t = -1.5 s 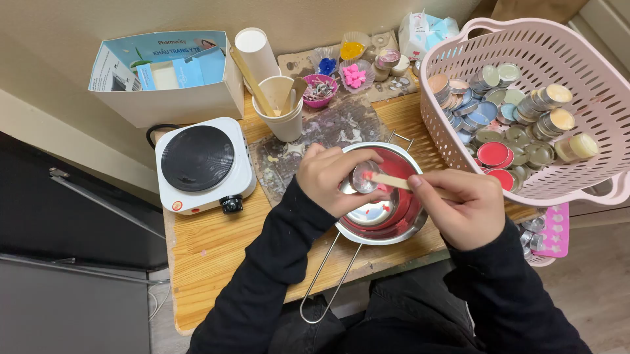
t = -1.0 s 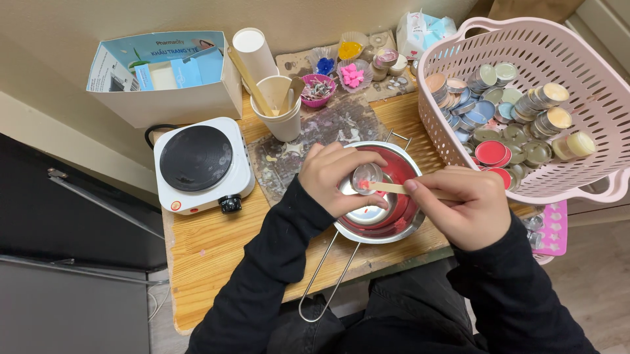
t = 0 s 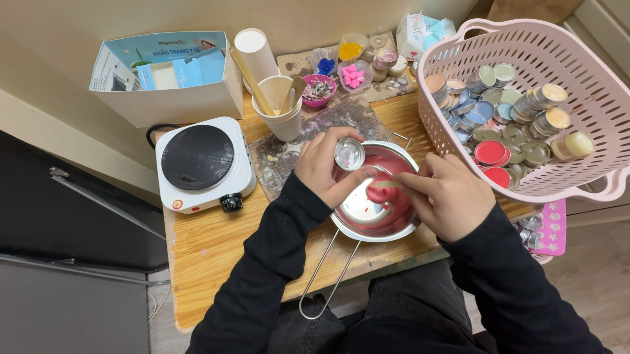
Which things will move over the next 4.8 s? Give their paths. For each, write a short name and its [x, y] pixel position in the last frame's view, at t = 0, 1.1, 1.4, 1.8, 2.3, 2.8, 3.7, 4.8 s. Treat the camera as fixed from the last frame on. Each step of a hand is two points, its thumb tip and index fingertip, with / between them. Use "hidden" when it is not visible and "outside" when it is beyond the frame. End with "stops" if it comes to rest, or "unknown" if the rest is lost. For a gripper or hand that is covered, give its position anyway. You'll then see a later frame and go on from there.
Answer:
wooden craft stick: [396, 184] [423, 190] [436, 191] [574, 207] outside [629, 207] [454, 159] [425, 215]
empty metal tealight cup: [349, 153] [304, 246] stops
metal tealight cup with red wax: [489, 151] [489, 151] [489, 151] [489, 151] [504, 157] [511, 156] [403, 189] [386, 203]
left hand: [375, 175]/[355, 138] [314, 261]/[295, 228] [311, 267]/[285, 230] [472, 259]/[499, 197] [495, 184]/[491, 165] [499, 178]/[503, 167] [418, 216]/[419, 171] [394, 220]/[394, 185]
right hand: [408, 193]/[400, 178] [442, 204]/[436, 221] [454, 207]/[446, 226] [590, 230]/[562, 246] outside outside/[608, 246] [478, 181]/[467, 204] [435, 222]/[440, 219]

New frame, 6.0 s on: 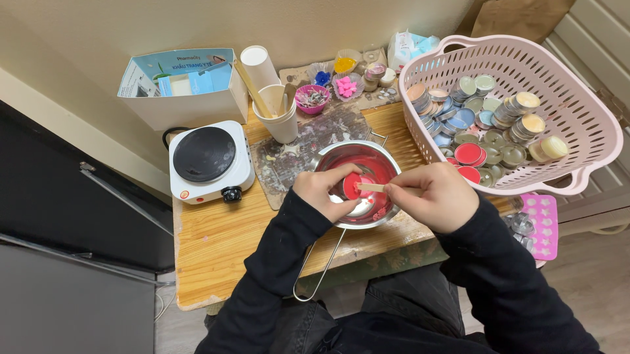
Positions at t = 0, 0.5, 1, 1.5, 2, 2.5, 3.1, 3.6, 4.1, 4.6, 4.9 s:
wooden craft stick: [384, 188] [380, 186] [382, 188] [382, 184] [381, 189] [383, 179] [389, 179] [387, 185] [389, 187] [395, 177] [415, 157]
metal tealight cup with red wax: [353, 186] [350, 182] [351, 184] [353, 180] [350, 186] [339, 181] [366, 181] [362, 184] [367, 186] [355, 164] [342, 150]
left hand: [358, 200]/[358, 170] [358, 193]/[352, 162] [357, 202]/[359, 171] [357, 195]/[358, 164] [350, 203]/[358, 176] [332, 201]/[344, 175] [358, 199]/[373, 168] [357, 200]/[373, 171] [362, 198]/[376, 173] [366, 195]/[376, 151] [350, 172]/[359, 137]
right hand: [392, 192]/[390, 191] [387, 187]/[382, 191] [386, 192]/[386, 190] [388, 185]/[383, 188] [385, 195]/[384, 184] [396, 186]/[389, 171] [394, 183]/[398, 180] [394, 191]/[396, 183] [394, 191]/[398, 187] [413, 182]/[415, 176] [435, 165]/[435, 155]

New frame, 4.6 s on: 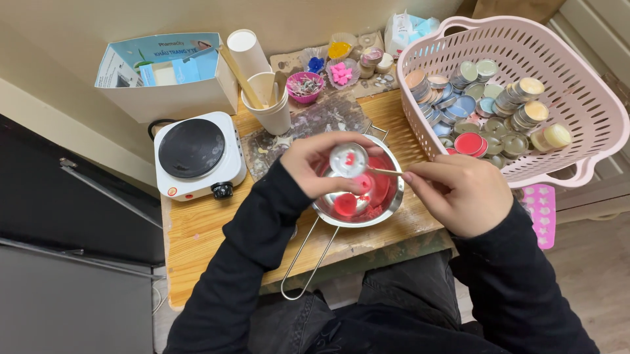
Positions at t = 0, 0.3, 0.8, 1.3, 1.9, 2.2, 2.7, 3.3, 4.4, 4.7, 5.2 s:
wooden craft stick: [391, 173] [411, 152] [380, 165] [380, 178] [383, 174] [379, 172] [379, 175] [377, 175] [378, 185] stops
metal tealight cup with red wax: [348, 160] [334, 145] [352, 167] [352, 170] [350, 173] [350, 175] [352, 176] [351, 176] stops
left hand: [360, 193]/[371, 146] [343, 168]/[352, 130] [358, 188]/[363, 151] [355, 188]/[361, 155] [355, 193]/[360, 160] [357, 195]/[360, 161] [358, 197]/[363, 163] [360, 198]/[362, 161] [357, 196]/[361, 162] [356, 196]/[360, 161] [352, 193]/[354, 159]
right hand: [409, 178]/[411, 172] [432, 161]/[432, 149] [396, 174]/[395, 160] [402, 182]/[398, 172] [404, 180]/[399, 171] [397, 178]/[394, 168] [398, 180]/[393, 172] [396, 179]/[392, 171] [395, 188]/[388, 180] stops

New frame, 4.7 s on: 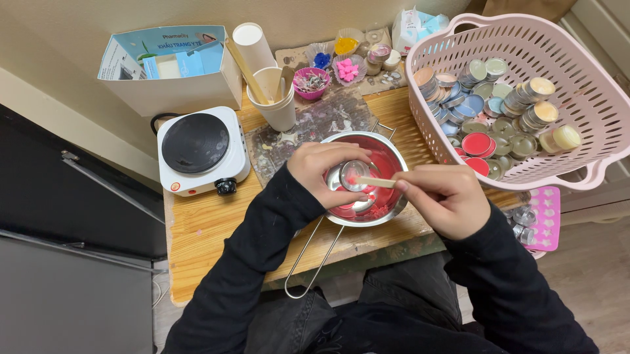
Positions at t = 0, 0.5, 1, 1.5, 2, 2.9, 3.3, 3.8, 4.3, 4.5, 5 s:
wooden craft stick: [383, 183] [381, 182] [380, 176] [382, 176] [382, 173] [354, 195] [372, 201] [392, 182] [401, 182] [386, 179] [371, 197]
metal tealight cup with red wax: [355, 176] [352, 175] [353, 176] [352, 177] [294, 164] [320, 163] [324, 163] [342, 172] [347, 180] [328, 180] [266, 216]
left hand: [361, 195]/[366, 159] [357, 191]/[360, 157] [360, 193]/[360, 156] [362, 192]/[359, 156] [284, 175]/[309, 158] [299, 164]/[336, 160] [305, 165]/[339, 159] [347, 188]/[354, 155] [362, 204]/[352, 162] [347, 203]/[337, 162] [283, 231]/[266, 195]
right hand: [402, 185]/[396, 179] [403, 186]/[396, 180] [404, 180]/[394, 174] [404, 181]/[396, 176] [394, 175]/[388, 167] [367, 203]/[359, 193] [387, 210]/[379, 198] [423, 186]/[411, 178] [433, 184]/[416, 180] [410, 185]/[402, 174] [387, 206]/[377, 197]

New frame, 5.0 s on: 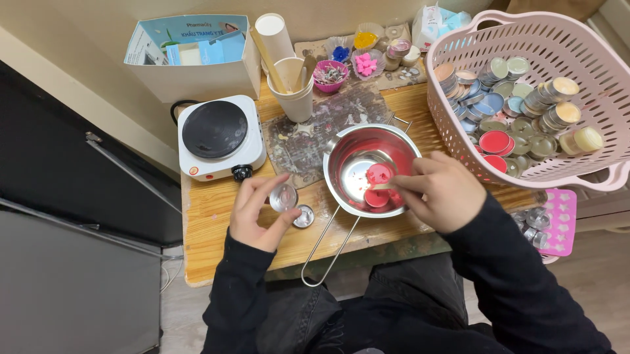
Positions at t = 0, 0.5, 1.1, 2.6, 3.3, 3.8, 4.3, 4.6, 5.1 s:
wooden craft stick: [387, 186] [395, 179] [397, 174] [500, 123] [492, 146] [516, 130] [429, 189] [456, 146] [425, 153]
empty metal tealight cup: [302, 216] [302, 216] [300, 205] [290, 161] stops
metal tealight cup with red wax: [283, 198] [293, 168] [306, 142] stops
metal tealight cup with red wax: [494, 142] [494, 142] [494, 142] [494, 142] [490, 141] [505, 116] [398, 158] [369, 156] [376, 145]
left hand: [300, 212]/[286, 177] [298, 180]/[291, 152] [307, 215]/[290, 200] [376, 154]/[379, 135] [377, 148]/[381, 125] [377, 155]/[380, 129] [384, 175]/[403, 145] [367, 180]/[375, 140] [378, 166]/[379, 127]
right hand: [403, 196]/[393, 186] [418, 188]/[406, 173] [419, 183]/[408, 168] [514, 142]/[518, 110] [493, 160]/[488, 133] [504, 143]/[506, 105] [405, 179]/[396, 136] [436, 161]/[427, 155] [413, 182]/[426, 172]

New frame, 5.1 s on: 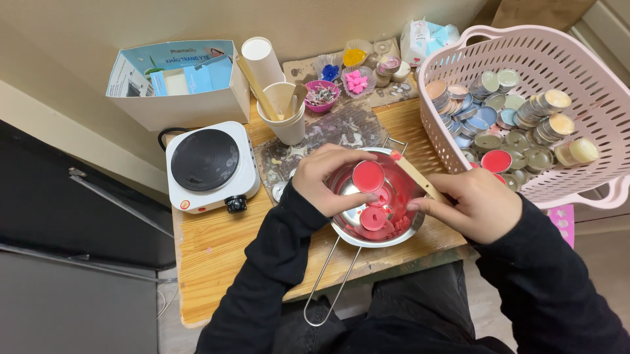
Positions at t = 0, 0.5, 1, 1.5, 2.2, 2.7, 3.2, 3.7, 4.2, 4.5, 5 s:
wooden craft stick: [418, 178] [398, 186] [391, 198] [386, 200] [382, 198] [386, 199] [382, 208] [377, 207] [400, 193] [391, 194] [406, 188]
metal tealight cup with red wax: [368, 176] [367, 179] [365, 186] [362, 188] [361, 189] [363, 192] [361, 205] [359, 209] [352, 191] [365, 199] [364, 195]
left hand: [371, 197]/[370, 156] [371, 198]/[372, 160] [370, 204]/[373, 168] [366, 204]/[367, 169] [365, 203]/[366, 169] [367, 211]/[367, 172] [360, 225]/[371, 188] [356, 229]/[373, 193] [353, 211]/[359, 173] [369, 216]/[375, 182] [367, 212]/[372, 177]
right hand: [408, 211]/[421, 197] [417, 199]/[419, 194] [406, 211]/[405, 200] [399, 210]/[399, 200] [392, 206]/[392, 198] [402, 204]/[399, 197] [404, 218]/[394, 200] [424, 218]/[389, 195] [420, 203]/[415, 189] [406, 204]/[403, 192] [426, 197]/[432, 190]

